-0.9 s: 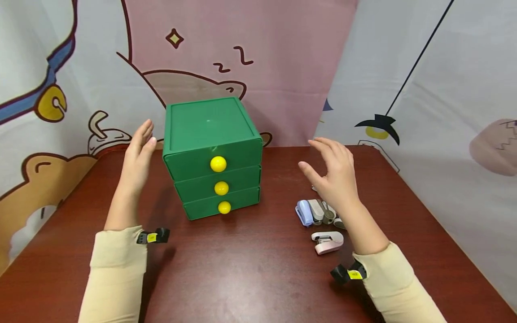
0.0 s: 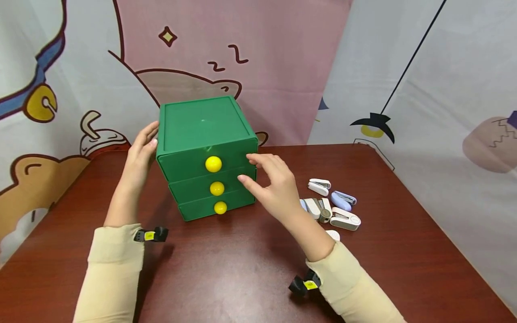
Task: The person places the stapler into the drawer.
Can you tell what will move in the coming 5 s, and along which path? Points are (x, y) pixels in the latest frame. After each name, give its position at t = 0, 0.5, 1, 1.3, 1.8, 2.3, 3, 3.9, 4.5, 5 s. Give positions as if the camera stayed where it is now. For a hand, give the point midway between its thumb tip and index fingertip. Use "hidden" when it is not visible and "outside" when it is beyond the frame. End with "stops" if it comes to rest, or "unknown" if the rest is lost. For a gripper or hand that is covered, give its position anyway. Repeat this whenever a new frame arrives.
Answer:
green top drawer with yellow knob: (208, 161) (208, 161) (208, 162) (209, 162) (210, 173) (213, 186) (217, 197) stops
right hand: (249, 168) (228, 168) (217, 167) (216, 166) (219, 179) (223, 196) (227, 213) (269, 207) (305, 189) (306, 198)

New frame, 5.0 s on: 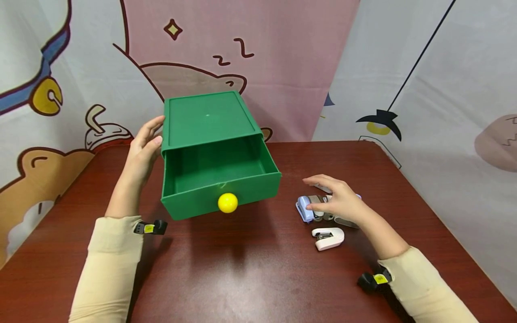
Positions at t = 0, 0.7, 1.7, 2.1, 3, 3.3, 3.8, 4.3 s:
light blue mini stapler: (305, 209) (305, 209) (303, 196) (305, 183) (288, 154) (273, 151) (258, 151) (256, 164)
right hand: (311, 196) (309, 208) (307, 193) (309, 180) (294, 150) (278, 149) (263, 148) (261, 150)

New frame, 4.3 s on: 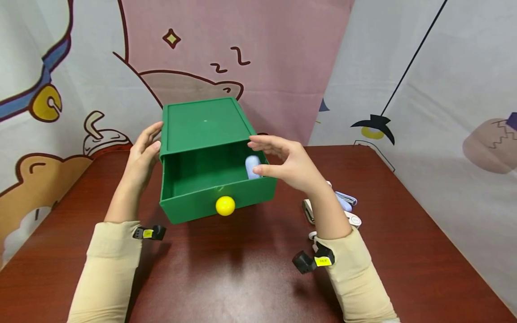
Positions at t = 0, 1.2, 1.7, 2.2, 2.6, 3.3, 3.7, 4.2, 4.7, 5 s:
white and gray mini stapler: (309, 211) (309, 211) (309, 211) (309, 211) (310, 210) (311, 210) (311, 204) (310, 195) (308, 180) (304, 171)
right hand: (257, 153) (294, 175) (305, 193) (312, 203) (314, 207) (314, 209) (315, 200) (314, 191) (311, 176) (309, 165)

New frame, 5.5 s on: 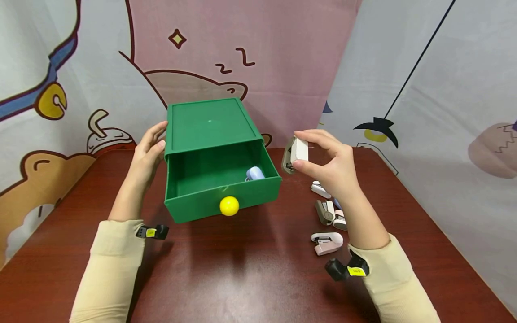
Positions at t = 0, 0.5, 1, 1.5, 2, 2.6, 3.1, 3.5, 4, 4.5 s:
white and gray mini stapler: (296, 155) (264, 151) (238, 160) (233, 168) (241, 175) stops
right hand: (301, 149) (266, 144) (237, 156) (230, 167) (230, 169) (249, 155) (284, 152) (306, 160) (323, 170) (331, 181)

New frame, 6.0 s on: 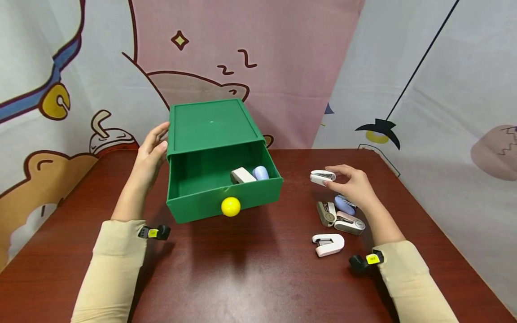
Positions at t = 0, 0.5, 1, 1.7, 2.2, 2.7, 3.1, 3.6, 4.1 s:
white mini stapler: (322, 178) (318, 168) (307, 156) (255, 153) (224, 163) (215, 175) (217, 177) stops
right hand: (331, 176) (328, 167) (319, 155) (266, 152) (234, 162) (222, 173) (224, 176) (222, 169) (231, 158)

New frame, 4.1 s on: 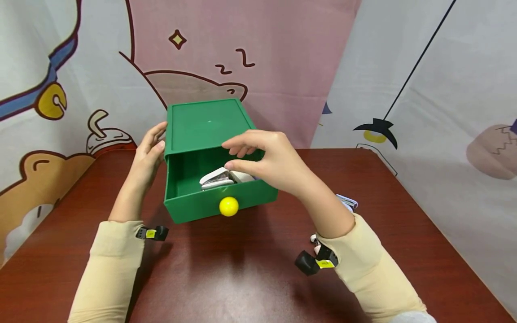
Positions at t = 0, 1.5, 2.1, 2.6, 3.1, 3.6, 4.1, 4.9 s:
green top drawer with yellow knob: (222, 196) (222, 196) (218, 179) (215, 163) stops
green middle drawer with yellow knob: hidden hidden (216, 190) (216, 190) (216, 190) (216, 190) (217, 188) (224, 212)
right hand: (230, 158) (234, 213) (229, 187) (224, 167) (229, 167) (232, 186) (227, 192) (237, 223)

